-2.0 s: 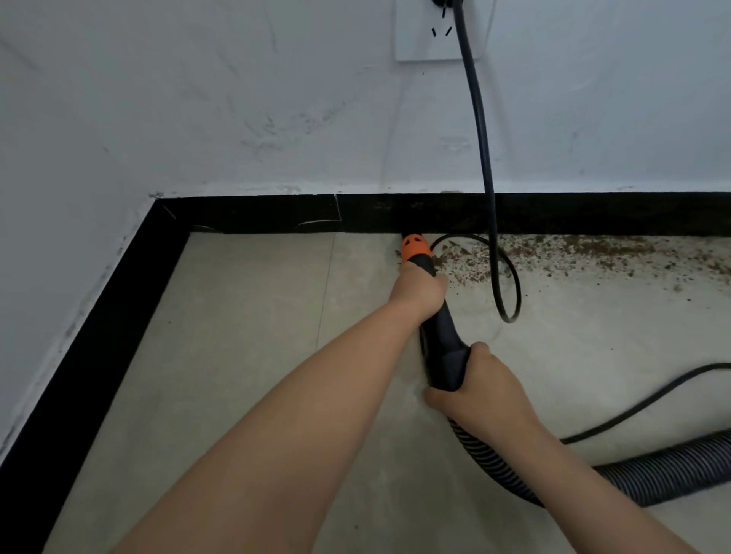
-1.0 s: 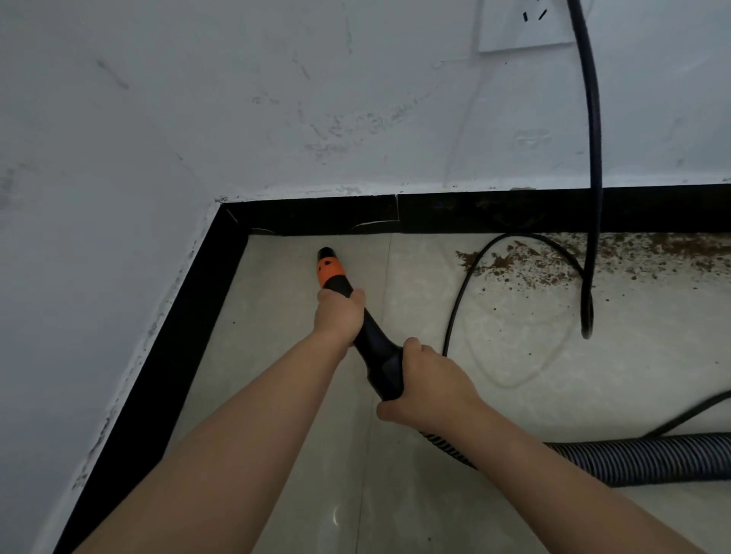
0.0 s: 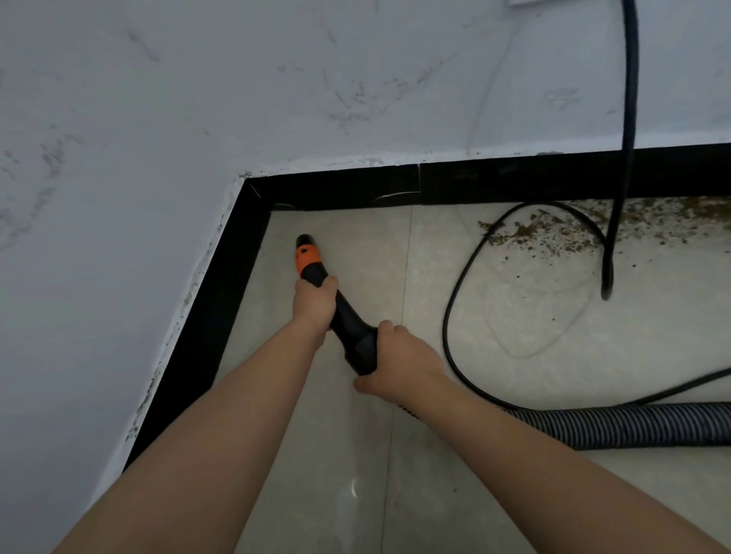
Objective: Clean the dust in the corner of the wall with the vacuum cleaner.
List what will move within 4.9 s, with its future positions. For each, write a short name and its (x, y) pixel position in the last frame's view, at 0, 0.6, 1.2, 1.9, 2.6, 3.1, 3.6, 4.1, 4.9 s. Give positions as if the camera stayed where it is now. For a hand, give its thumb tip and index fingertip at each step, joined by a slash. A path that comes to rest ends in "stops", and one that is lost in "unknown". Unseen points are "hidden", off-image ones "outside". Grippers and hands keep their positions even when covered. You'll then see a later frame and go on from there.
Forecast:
black vacuum hose with orange-collared nozzle: (346, 322) (443, 352) (464, 394) (401, 400) (331, 464) (416, 440) outside outside (498, 307)
black power cord: (607, 297) (607, 297) (607, 297) (563, 218) (429, 270) (480, 260) (480, 260) (496, 160) (293, 256)
left hand: (331, 273)/(315, 280) (433, 296)/(403, 298) (470, 323)/(453, 306) (432, 345)/(424, 321) (368, 405)/(362, 387) (468, 389)/(453, 369) (710, 317)/(663, 323) (622, 218)/(606, 202) (310, 317)/(303, 309)
right hand: (353, 379)/(372, 338) (447, 431)/(474, 392) (586, 303)/(619, 256) (580, 217)/(575, 211) (430, 270)/(426, 283) (602, 330)/(588, 337) outside outside (493, 345)/(509, 333)

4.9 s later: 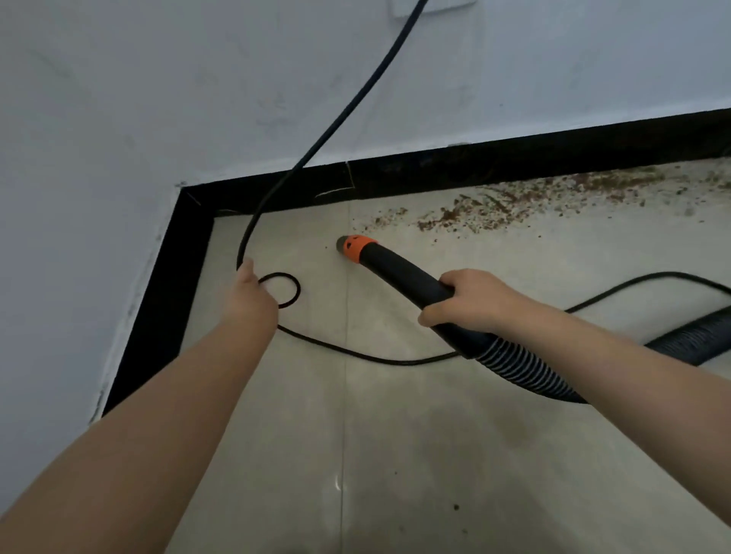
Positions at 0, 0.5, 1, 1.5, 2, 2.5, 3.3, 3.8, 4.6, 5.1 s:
black vacuum hose with orange-collared nozzle: (413, 282) (383, 265) (414, 281) (445, 245) (411, 259) (453, 269) (396, 310) (510, 286) (491, 281) (424, 310)
black power cord: (241, 260) (234, 271) (303, 238) (295, 232) (287, 234) (281, 238) (278, 237) (312, 247) (296, 248) (236, 208)
left hand: (254, 314)/(248, 308) (253, 318)/(248, 291) (291, 276)/(297, 252) (290, 282)/(284, 291) (297, 274)/(295, 281) (270, 285)/(272, 289) (286, 277)/(286, 274) (323, 289)/(323, 288) (307, 285)/(307, 285) (256, 259)/(256, 261)
right hand: (412, 315)/(426, 304) (375, 290)/(396, 289) (412, 313)/(433, 311) (435, 272)/(457, 275) (406, 285)/(426, 283) (448, 297)/(468, 297) (395, 342)/(411, 333) (509, 319)/(525, 320) (490, 311)/(507, 313) (435, 343)/(448, 337)

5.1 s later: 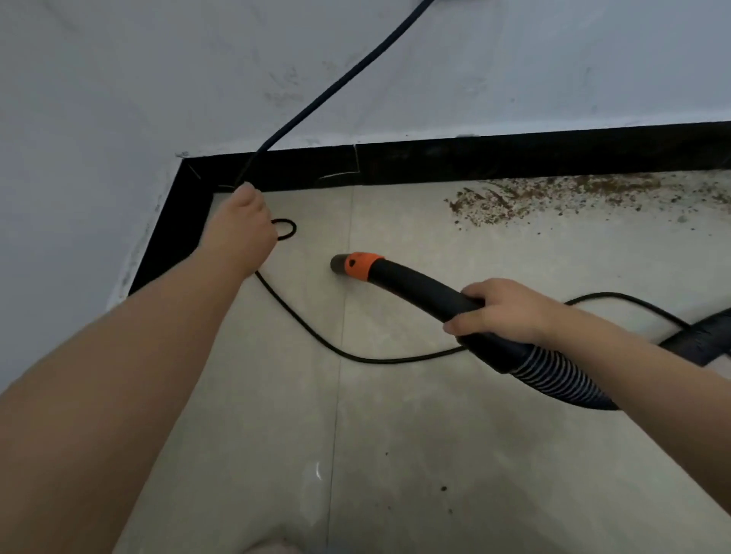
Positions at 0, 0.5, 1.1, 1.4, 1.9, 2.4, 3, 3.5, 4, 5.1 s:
black vacuum hose with orange-collared nozzle: (427, 294) (328, 297) (514, 260) (575, 278) (529, 291) (516, 294) (501, 301) (517, 271) (542, 273) (451, 268)
black power cord: (240, 182) (237, 175) (312, 226) (359, 239) (435, 226) stops
left hand: (260, 233)/(259, 236) (246, 224)/(247, 214) (319, 263)/(323, 258) (366, 270)/(369, 269) (492, 243)/(487, 271) (506, 239)/(486, 247) (482, 232)/(452, 237) (512, 209)/(480, 209) (550, 220)/(509, 206) (432, 221)/(385, 212)
right hand: (437, 326)/(449, 322) (328, 321)/(343, 310) (521, 294)/(532, 297) (578, 308)/(587, 312) (530, 318)/(566, 321) (537, 368)/(562, 345) (511, 369)/(540, 345) (521, 333)/(542, 317) (534, 325)/(562, 315) (466, 314)/(477, 289)

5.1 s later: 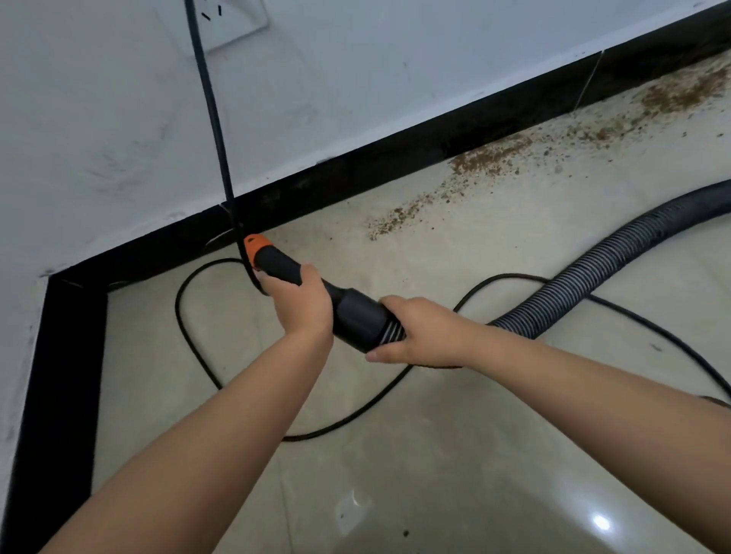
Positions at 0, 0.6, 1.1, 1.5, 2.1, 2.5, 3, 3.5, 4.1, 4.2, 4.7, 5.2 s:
black vacuum hose with orange-collared nozzle: (339, 306) (373, 289) (356, 331) (364, 313) (349, 342) (426, 327) (434, 291) (419, 328) (460, 319) (456, 303) (436, 270) (504, 368)
left hand: (304, 265)/(260, 269) (354, 241)/(320, 230) (321, 285)/(278, 282) (340, 267)/(308, 258) (322, 294)/(292, 285) (401, 273)/(362, 263) (421, 240)/(388, 230) (404, 272)/(378, 260) (445, 259)/(409, 242) (441, 247)/(406, 232) (429, 220)/(398, 211) (486, 301)/(447, 278)
right hand: (360, 354)/(373, 318) (373, 341)/(404, 322) (372, 390)/(394, 356) (368, 371)/(398, 347) (358, 405)/(384, 369) (427, 393)/(459, 367) (434, 351)/(471, 335) (420, 397)/(455, 370) (456, 385)/(493, 365) (450, 366)/(491, 349) (435, 328)/(471, 315) (505, 452)/(551, 423)

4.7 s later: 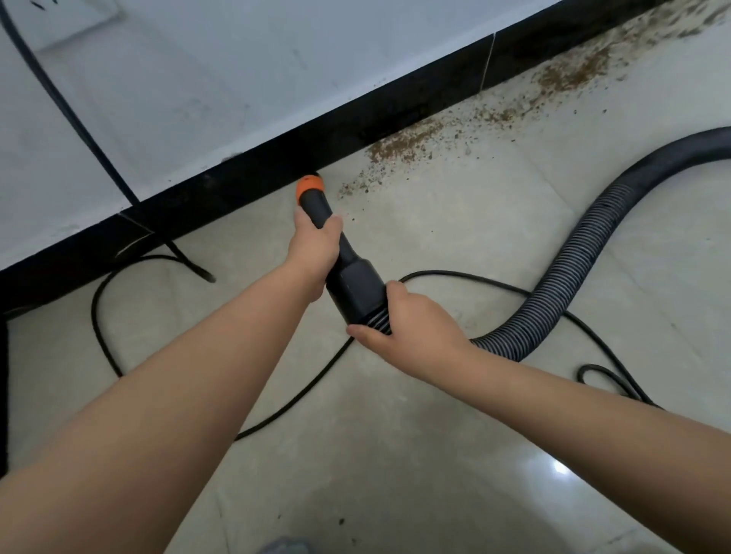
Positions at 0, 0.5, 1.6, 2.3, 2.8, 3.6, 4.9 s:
black vacuum hose with orange-collared nozzle: (345, 263) (409, 353) (388, 360) (240, 411) (287, 389) (202, 351) (99, 410)
left hand: (335, 213)/(309, 205) (391, 290)/(358, 270) (364, 325)/(344, 338) (190, 389)/(195, 403) (227, 356)/(230, 371) (143, 312)/(146, 321) (22, 394)/(17, 416)
right hand: (341, 322)/(380, 304) (407, 434)/(449, 400) (429, 434)/(438, 374) (294, 449)/(298, 400) (324, 445)/(334, 388) (215, 404)/(245, 361) (111, 443)/(146, 395)

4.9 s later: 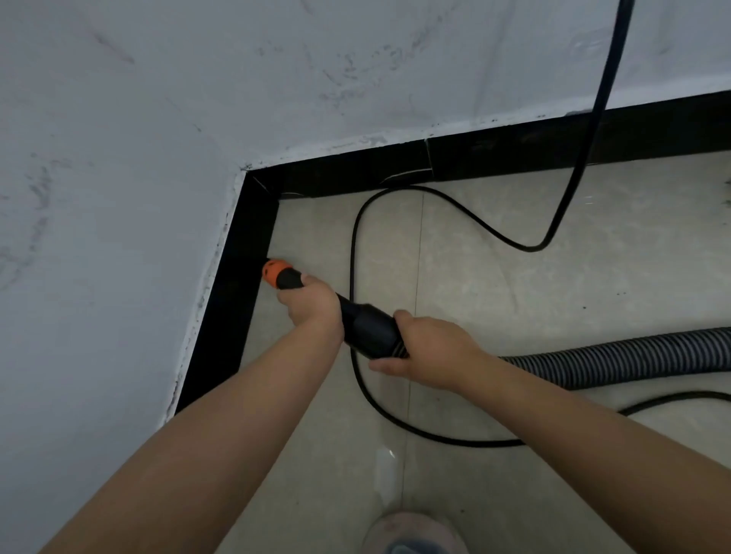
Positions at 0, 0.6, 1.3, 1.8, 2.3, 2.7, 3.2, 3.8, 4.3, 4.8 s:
black vacuum hose with orange-collared nozzle: (348, 318) (540, 424) outside outside outside outside outside outside outside outside
left hand: (303, 274)/(286, 286) (492, 340)/(442, 324) outside/(723, 380) outside outside outside outside outside outside outside
right hand: (363, 358)/(389, 326) (554, 512)/(570, 451) outside outside outside outside outside outside outside outside

